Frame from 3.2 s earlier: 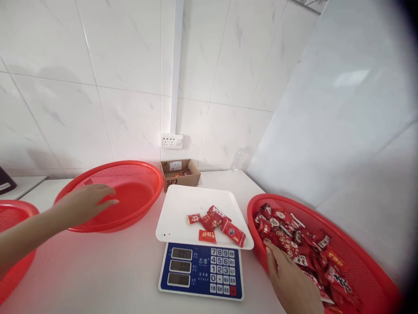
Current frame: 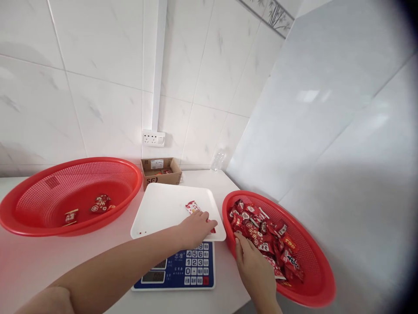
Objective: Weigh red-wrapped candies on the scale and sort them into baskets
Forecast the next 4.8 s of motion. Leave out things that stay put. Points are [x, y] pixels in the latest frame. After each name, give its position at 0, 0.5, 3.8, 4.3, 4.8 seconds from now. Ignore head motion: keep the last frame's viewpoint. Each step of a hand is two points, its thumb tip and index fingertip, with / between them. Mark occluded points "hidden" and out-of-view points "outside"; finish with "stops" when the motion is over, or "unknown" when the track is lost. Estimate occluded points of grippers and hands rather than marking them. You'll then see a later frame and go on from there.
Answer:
long red packet with dark logo: [210, 228] hidden [69, 199] stops
left hand: [207, 234]/[215, 228] [130, 184]/[131, 175] unknown
right hand: [240, 242]/[235, 235] [239, 242]/[236, 234] [235, 238]/[228, 216] [230, 223]/[227, 217] [234, 203]/[235, 199]

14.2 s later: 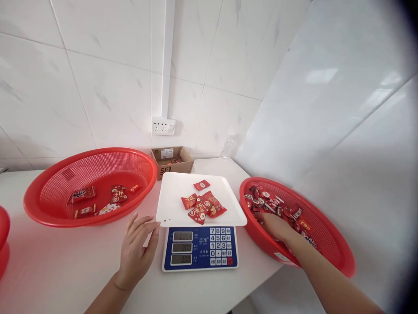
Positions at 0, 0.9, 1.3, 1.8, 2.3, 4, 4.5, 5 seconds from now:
red packet with cookie picture: [213, 205] [213, 205] [223, 210] [213, 209] [220, 210] stops
small red candy with white oval: [202, 185] [202, 185] [202, 185] [202, 185] [201, 185] [206, 194] stops
right hand: [254, 215]/[255, 219] [233, 210]/[230, 209] [239, 211]/[232, 214] [204, 212]/[204, 198] [199, 193]/[195, 186] [251, 217]/[247, 215] [250, 214]/[247, 218] [249, 215]/[250, 217]

